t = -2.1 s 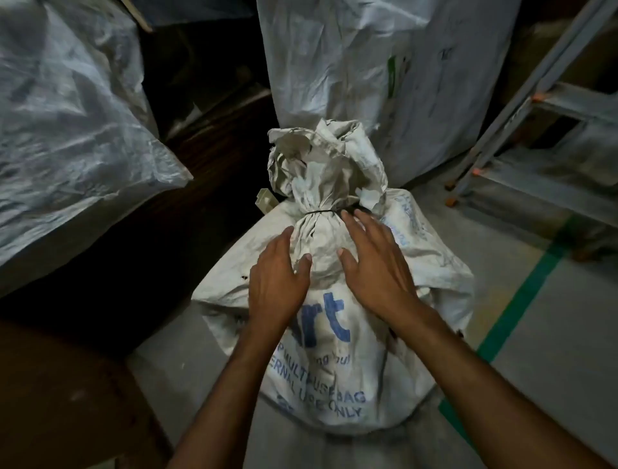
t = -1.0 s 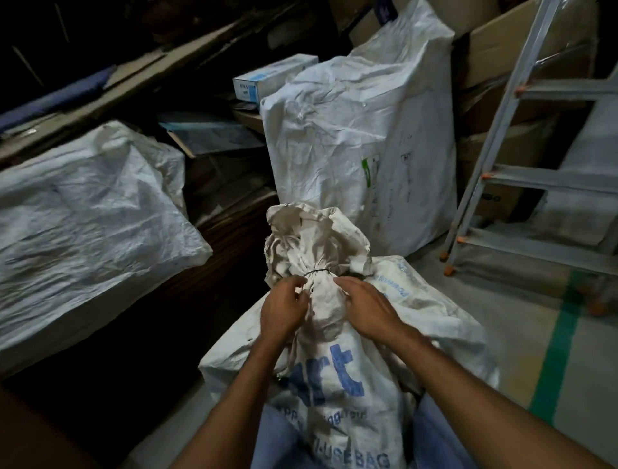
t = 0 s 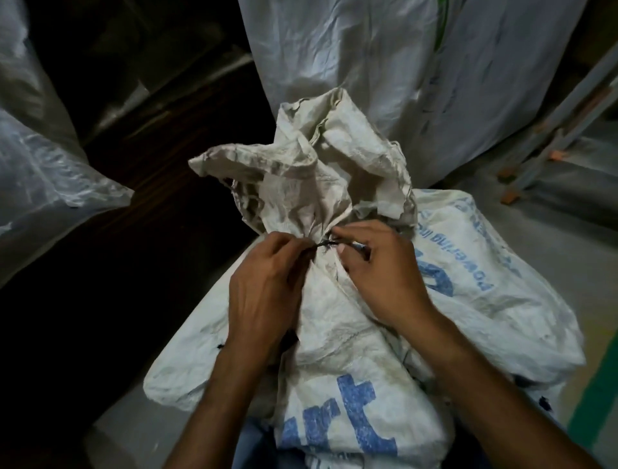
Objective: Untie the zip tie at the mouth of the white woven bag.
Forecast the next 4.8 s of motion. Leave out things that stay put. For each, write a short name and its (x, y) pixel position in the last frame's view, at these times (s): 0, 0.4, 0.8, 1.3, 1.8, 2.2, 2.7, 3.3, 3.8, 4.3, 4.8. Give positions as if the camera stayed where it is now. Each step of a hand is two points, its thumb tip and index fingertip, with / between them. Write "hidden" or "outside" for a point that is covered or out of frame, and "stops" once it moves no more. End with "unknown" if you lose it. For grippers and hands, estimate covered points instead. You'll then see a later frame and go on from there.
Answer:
white woven bag with blue print: (348, 305) (340, 305) (341, 306) (339, 311) (338, 311) (337, 312) (335, 313) (354, 333) stops
black zip tie: (326, 243) (322, 248) (318, 249) (315, 251) (313, 253) (315, 252) (315, 244) (342, 233) (396, 244) hidden (566, 402)
left hand: (309, 254)/(312, 242) (309, 254)/(308, 247) (306, 254)/(304, 251) (303, 259)/(303, 255) (302, 257)/(305, 258) (305, 255)/(308, 259) (299, 252)/(301, 257) (308, 259)/(305, 226) (306, 242)/(305, 205) (329, 466)/(333, 401) (95, 434)/(78, 334)
right hand: (340, 246)/(334, 227) (330, 255)/(329, 234) (324, 257)/(323, 244) (319, 260)/(317, 250) (315, 258)/(317, 252) (316, 258)/(317, 248) (336, 249)/(335, 247) (359, 230)/(356, 230) (393, 198)/(395, 196) unknown

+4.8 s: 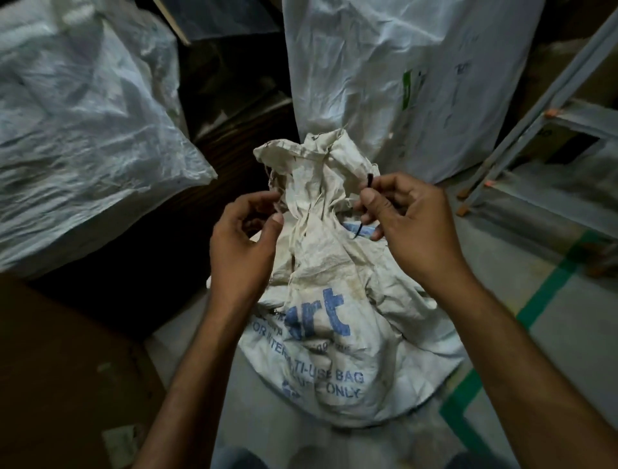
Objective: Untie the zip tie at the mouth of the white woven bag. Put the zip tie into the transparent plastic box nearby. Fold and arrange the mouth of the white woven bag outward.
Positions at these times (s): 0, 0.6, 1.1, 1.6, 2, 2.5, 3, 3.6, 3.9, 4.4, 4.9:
white woven bag with blue print: (333, 290) (333, 290) (333, 290) (333, 290) (333, 290) (333, 290) (333, 290) (333, 290) (333, 290) (333, 290) (332, 272)
black zip tie: (365, 208) hidden hidden hidden outside hidden hidden hidden hidden hidden hidden

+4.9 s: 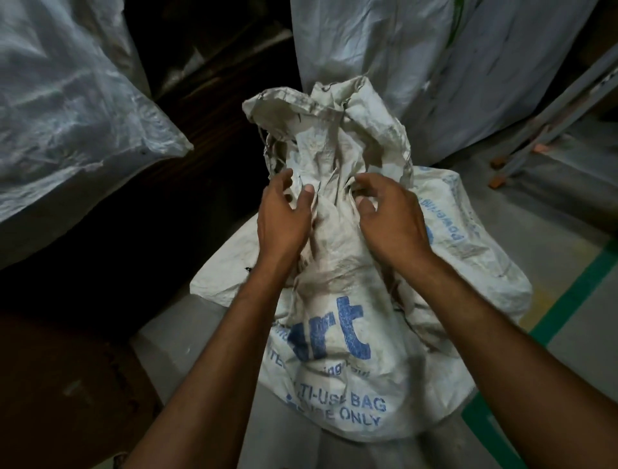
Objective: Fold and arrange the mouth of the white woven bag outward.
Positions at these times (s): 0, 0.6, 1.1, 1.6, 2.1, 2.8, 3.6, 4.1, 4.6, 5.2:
white woven bag with blue print: (348, 271) (354, 261) (400, 226) (537, 230) hidden hidden hidden hidden hidden hidden
left hand: (309, 183)/(289, 168) (311, 135)/(311, 119) (361, 111)/(361, 84) unknown
right hand: (363, 198)/(358, 175) (376, 131)/(369, 125) (450, 125)/(456, 80) outside unknown

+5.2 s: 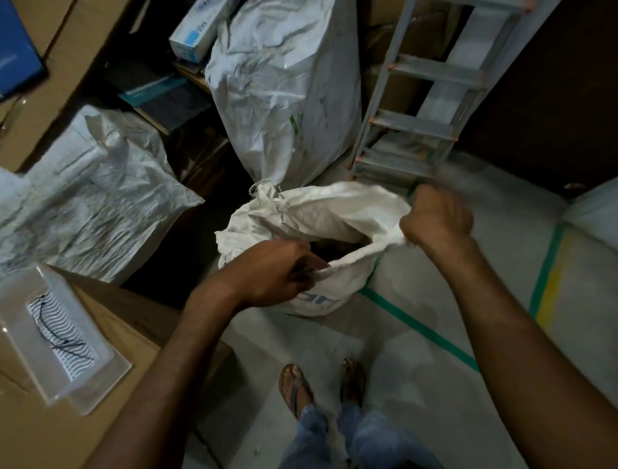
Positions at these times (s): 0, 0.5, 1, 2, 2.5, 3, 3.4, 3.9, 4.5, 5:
white woven bag with blue print: (311, 244) (295, 251) (338, 215) (335, 264) (339, 263) (336, 266) (334, 260) (344, 253) (342, 252) (339, 244)
left hand: (310, 283)/(329, 272) (324, 306)/(341, 290) (299, 240)/(319, 225) (299, 285)/(322, 255) (378, 292)/(354, 271) (332, 301)/(345, 274) (343, 317)/(367, 294) (378, 277)/(371, 258) (360, 193)/(348, 193) (342, 203)/(351, 191)
right hand: (414, 222)/(421, 204) (324, 227)/(317, 220) (379, 135)/(386, 136) (353, 282)/(334, 243) (388, 251)/(368, 242) (401, 266)/(381, 253) (354, 252)/(368, 217) (390, 216)/(378, 208) (389, 208)/(389, 179) (363, 231)/(368, 221)

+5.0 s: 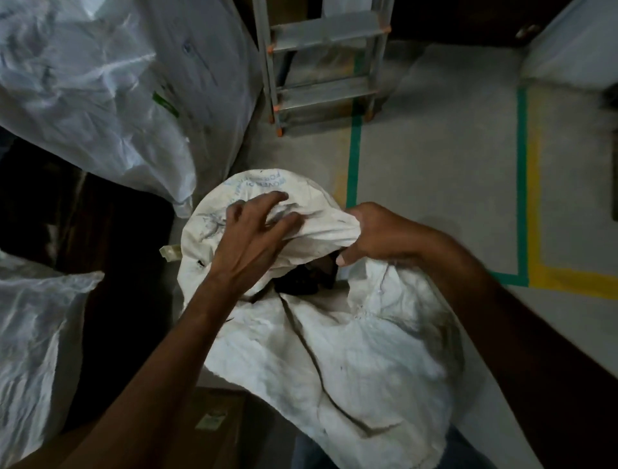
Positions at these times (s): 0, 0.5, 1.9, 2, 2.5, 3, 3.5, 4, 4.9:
white woven bag with blue print: (314, 305) (298, 295) (304, 291) (297, 286) (291, 279) (291, 277) (280, 276) (291, 269) (268, 276)
left hand: (289, 231)/(293, 210) (309, 187)/(304, 187) (291, 218)/(285, 210) (293, 204)/(284, 209) (287, 195)/(281, 180) (294, 233)/(287, 195) (274, 210)/(281, 209) (280, 231)/(248, 195) (246, 237)/(203, 203)
right hand: (340, 267)/(340, 246) (334, 231)/(339, 201) (340, 207)/(342, 199) (311, 232)/(326, 200) (321, 216)/(328, 220) (345, 227)/(340, 233) (302, 233)/(304, 192) (342, 198)/(338, 205) (281, 172)/(280, 183)

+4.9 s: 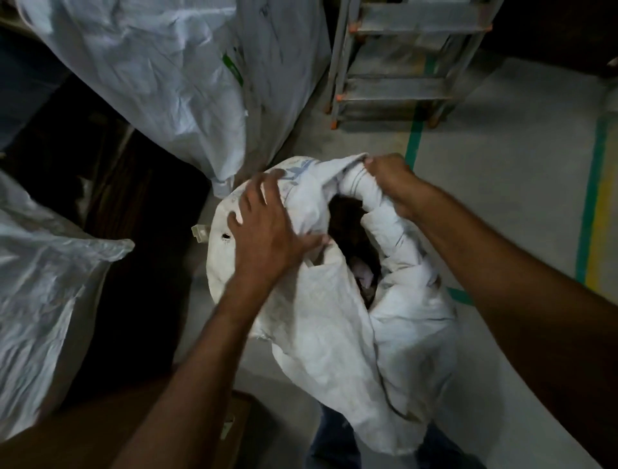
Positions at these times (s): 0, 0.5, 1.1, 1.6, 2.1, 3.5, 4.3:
white woven bag with blue print: (333, 285) (329, 273) (339, 269) (324, 271) (311, 270) (298, 272) (284, 279)
left hand: (322, 235)/(277, 185) (279, 199)/(293, 209) (326, 226)/(289, 196) (261, 238)/(267, 241) (279, 243)/(239, 214) (225, 264)/(239, 268) (273, 299)/(254, 243)
right hand: (365, 164)/(361, 177) (329, 220)/(311, 175) (326, 164)/(324, 169) (329, 220)/(287, 191) (264, 206)/(274, 211) (280, 267)/(274, 236) (306, 265)/(283, 252)

